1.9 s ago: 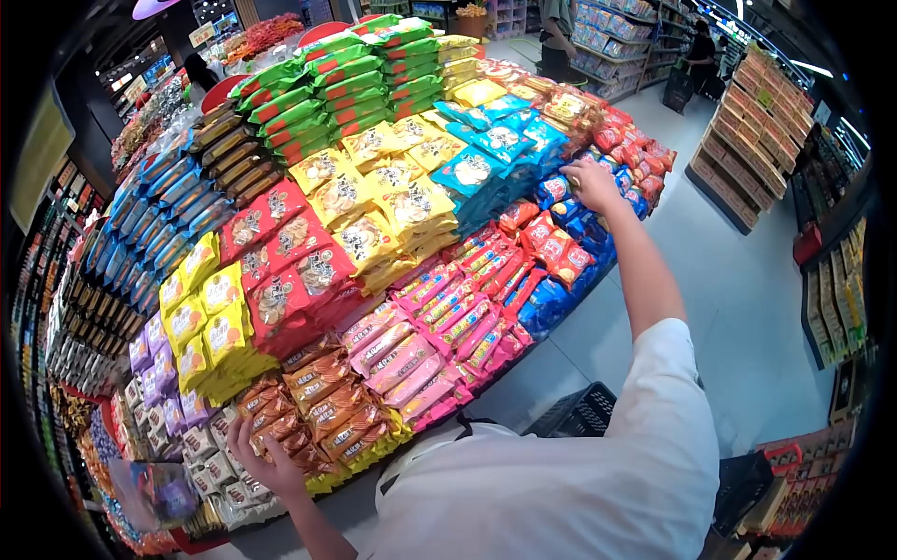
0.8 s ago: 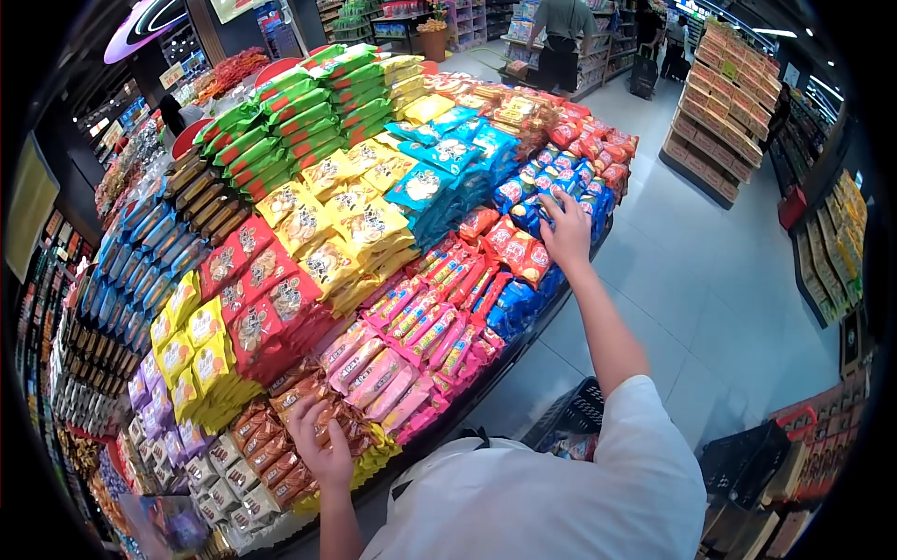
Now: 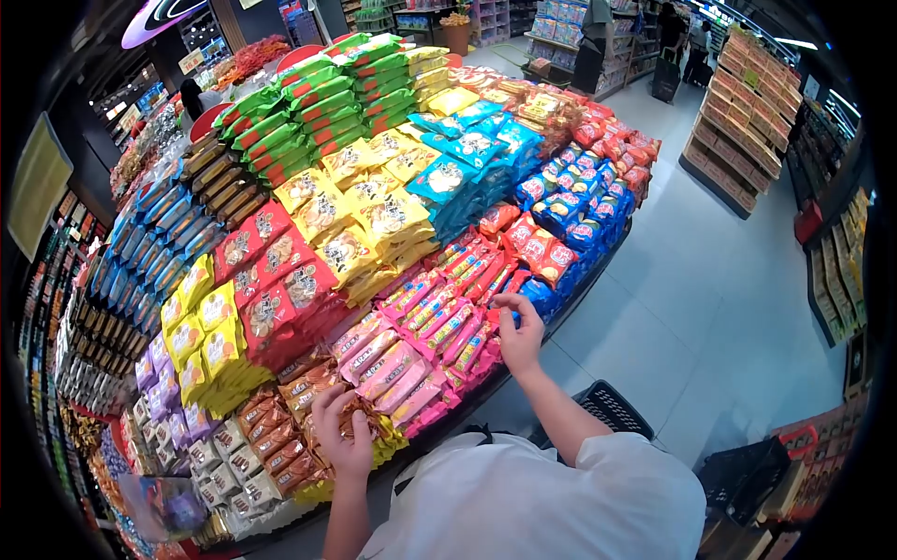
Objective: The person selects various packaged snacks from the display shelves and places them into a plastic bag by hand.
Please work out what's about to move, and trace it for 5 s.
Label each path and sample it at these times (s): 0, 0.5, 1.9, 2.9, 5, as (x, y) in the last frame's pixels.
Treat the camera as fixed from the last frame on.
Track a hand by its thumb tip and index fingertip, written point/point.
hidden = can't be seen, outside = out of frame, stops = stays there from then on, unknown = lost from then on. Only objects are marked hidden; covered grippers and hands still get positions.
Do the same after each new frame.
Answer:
left hand: (357, 414)/(350, 396) (373, 427)/(370, 409) outside outside outside
right hand: (505, 306)/(500, 299) (467, 340)/(458, 337) (415, 518)/(415, 506) unknown

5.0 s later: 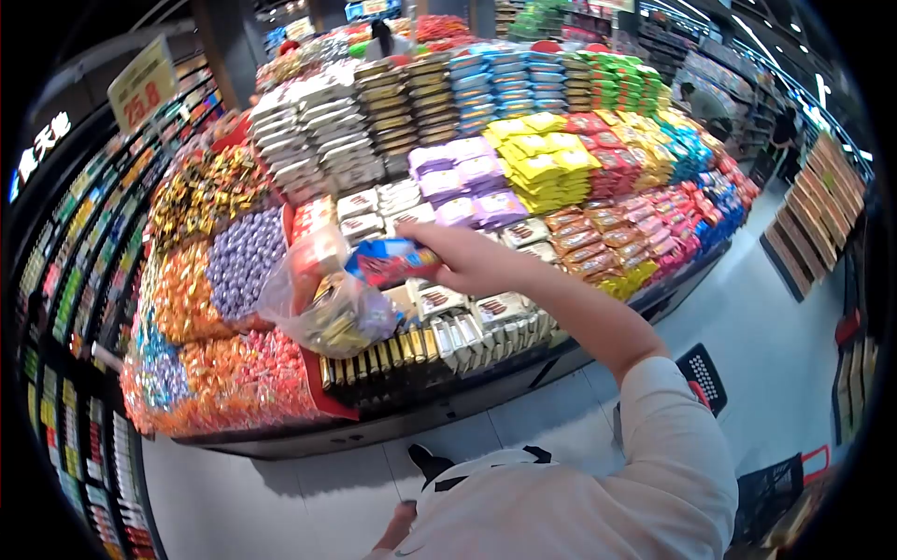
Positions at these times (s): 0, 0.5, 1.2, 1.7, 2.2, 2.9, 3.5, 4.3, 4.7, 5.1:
small blue snack packet: (381, 263) (631, 376) (697, 457) (697, 409) (640, 352) (629, 343) (680, 326) (726, 254) (731, 205) (728, 203)
slim red snack packet: (406, 259) (642, 380) (697, 470) (697, 427) (609, 364) (590, 350) (645, 336) (658, 279) (678, 280) (689, 277)
left hand: (418, 507)/(418, 504) (416, 460)/(416, 453) (486, 390)/(493, 372) (541, 369)/(554, 347) (635, 389)/(631, 345) (624, 343)/(628, 335) (674, 321)/(675, 322) (685, 259)/(686, 264) (705, 263)/(702, 266) (716, 262)/(710, 262)
right hand: (424, 276)/(400, 239) (624, 395)/(623, 384) (684, 469)/(692, 463) (681, 426)/(702, 412) (622, 381)/(657, 357) (633, 393)/(655, 352) (680, 342)/(685, 323) (729, 252)/(731, 256) (731, 205)/(739, 208) (726, 206)/(738, 207)

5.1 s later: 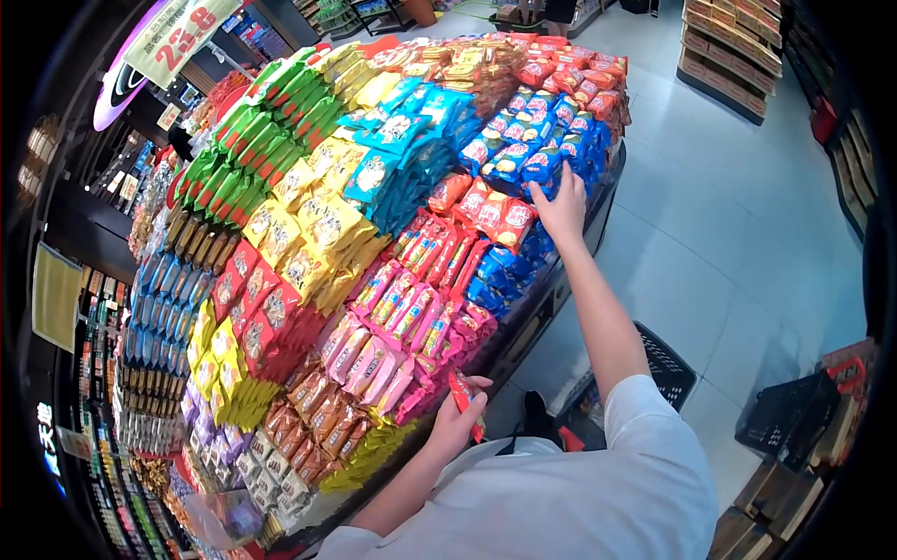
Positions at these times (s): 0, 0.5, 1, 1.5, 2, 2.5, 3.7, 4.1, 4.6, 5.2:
slim red snack packet: (465, 403) (452, 385) (480, 300) (473, 262) (473, 262) (473, 262) (473, 262) (473, 262) hidden hidden
left hand: (484, 397)/(485, 384) (437, 368)/(448, 355) (470, 322)/(454, 293) (474, 313)/(473, 287) (460, 292)/(464, 268) (464, 288)/(450, 252) (463, 336)/(476, 316) (420, 457)/(425, 445) (397, 550)/(396, 544) outside
right hand: (536, 183)/(568, 162) (467, 374)/(458, 348) (469, 338)/(496, 279) (492, 303)/(501, 268) (506, 316)/(506, 289) (517, 325)/(511, 305) (497, 348)/(491, 332) (437, 402)/(441, 411) (363, 523)/(357, 523) outside

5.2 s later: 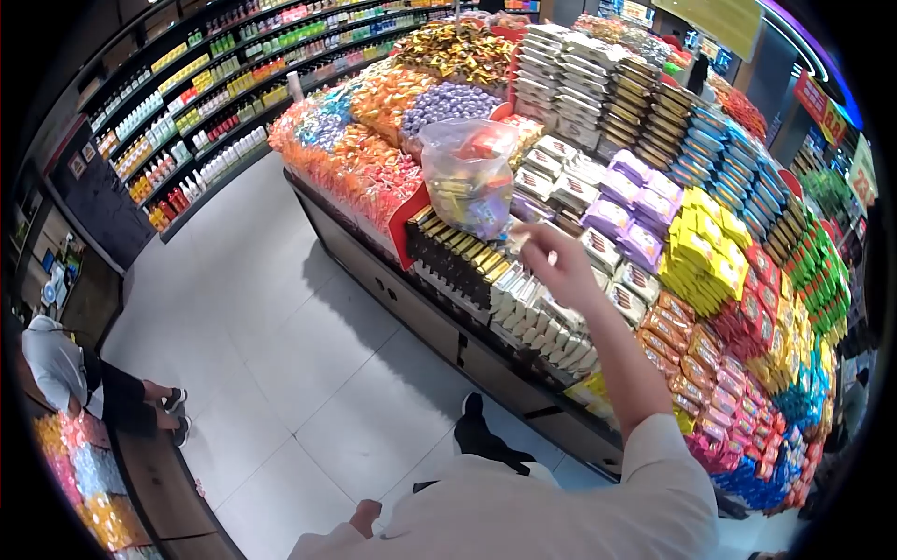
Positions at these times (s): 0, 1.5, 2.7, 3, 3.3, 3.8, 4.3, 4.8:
yellow cookie packet: hidden hidden (491, 143) (475, 197) (484, 302) (535, 397) (560, 383) (560, 396)
dark brown biscuit packet: hidden hidden (518, 160) (512, 217) (526, 324) (572, 434) (568, 446) (536, 457)
dark brown biscuit packet: hidden hidden (514, 148) (508, 200) (555, 287) (564, 347) (569, 397) (571, 436)
left hand: (376, 512)/(377, 512) (366, 337)/(368, 338) (405, 305)/(415, 305) (434, 275)/(453, 277) (486, 268)/(520, 280) (553, 382)/(564, 397) (552, 368)/(568, 366) (554, 385)/(564, 383)
right hand: (530, 250)/(516, 235) (459, 180)/(443, 160) (500, 152)/(535, 144) (498, 209)/(531, 195) (512, 318)/(567, 282) (574, 426)/(599, 421) (575, 444)/(593, 426) (526, 454)/(566, 431)

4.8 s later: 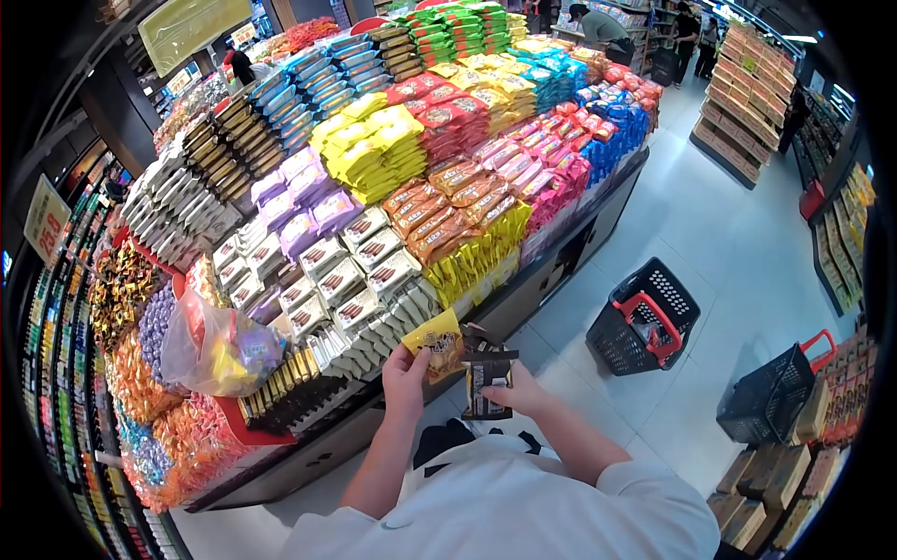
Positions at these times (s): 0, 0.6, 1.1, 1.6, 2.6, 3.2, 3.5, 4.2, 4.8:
yellow cookie packet: (436, 346) (445, 348) (472, 323) (480, 283) (402, 223) (406, 240) (399, 237) (367, 234) (361, 209)
dark brown biscuit packet: (489, 384) (496, 381) (513, 364) (521, 337) (480, 294) (445, 316) (427, 309) (400, 298) (401, 276)
dark brown biscuit packet: (476, 346) hidden hidden hidden (489, 252) hidden hidden hidden hidden
left hand: (422, 349)/(424, 338) (413, 339)/(424, 340) (440, 309)/(451, 309) (459, 284)/(469, 280) (417, 263)/(433, 261) (409, 279)/(439, 265) (407, 283)/(434, 270) (389, 279)/(402, 269) (390, 266)/(397, 255)
right hand: (481, 394)/(472, 348) (489, 391)/(477, 355) (504, 372)/(501, 343) (506, 343)/(508, 314) (468, 290)/(484, 259) (456, 283)/(474, 268) (438, 279)/(458, 262) (418, 254)/(430, 222) (403, 234)/(403, 215)

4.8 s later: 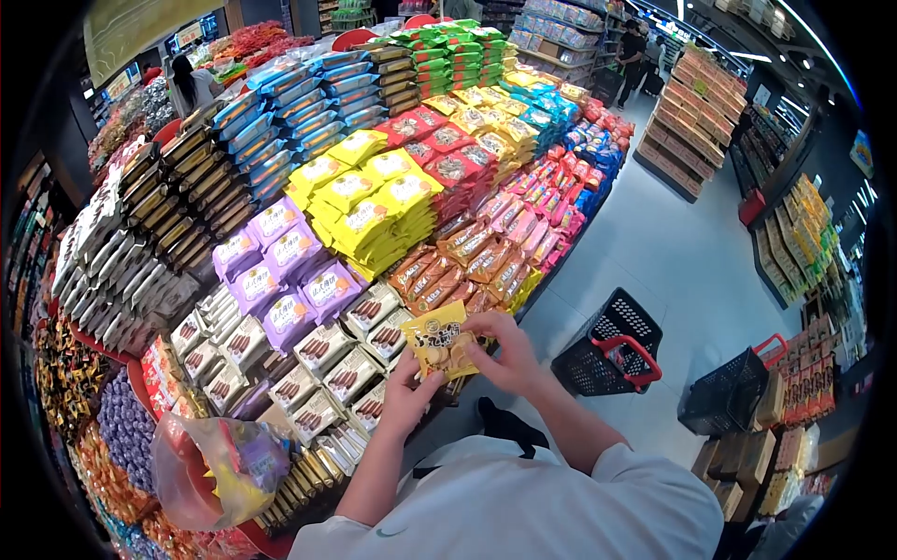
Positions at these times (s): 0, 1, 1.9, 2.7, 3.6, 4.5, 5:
yellow cookie packet: (443, 343) (518, 119) (507, 122) stops
dark brown biscuit packet: (454, 385) (490, 249) (428, 255) (396, 304) (402, 270) (344, 282) (356, 283)
dark brown biscuit packet: hidden hidden hidden (425, 312) hidden (398, 276) (418, 272)
left hand: (439, 376)/(442, 359) (472, 247)/(482, 251) (422, 261)/(378, 238) (374, 329)/(401, 293) (418, 303)/(389, 247) (369, 302)/(312, 280) (378, 309)/(318, 281)
right hand: (469, 350)/(466, 327) (504, 147)/(506, 137) (447, 233)/(432, 207) (433, 293)/(381, 244) (411, 237)/(398, 224) (424, 251)/(400, 234) (434, 229)/(412, 229)

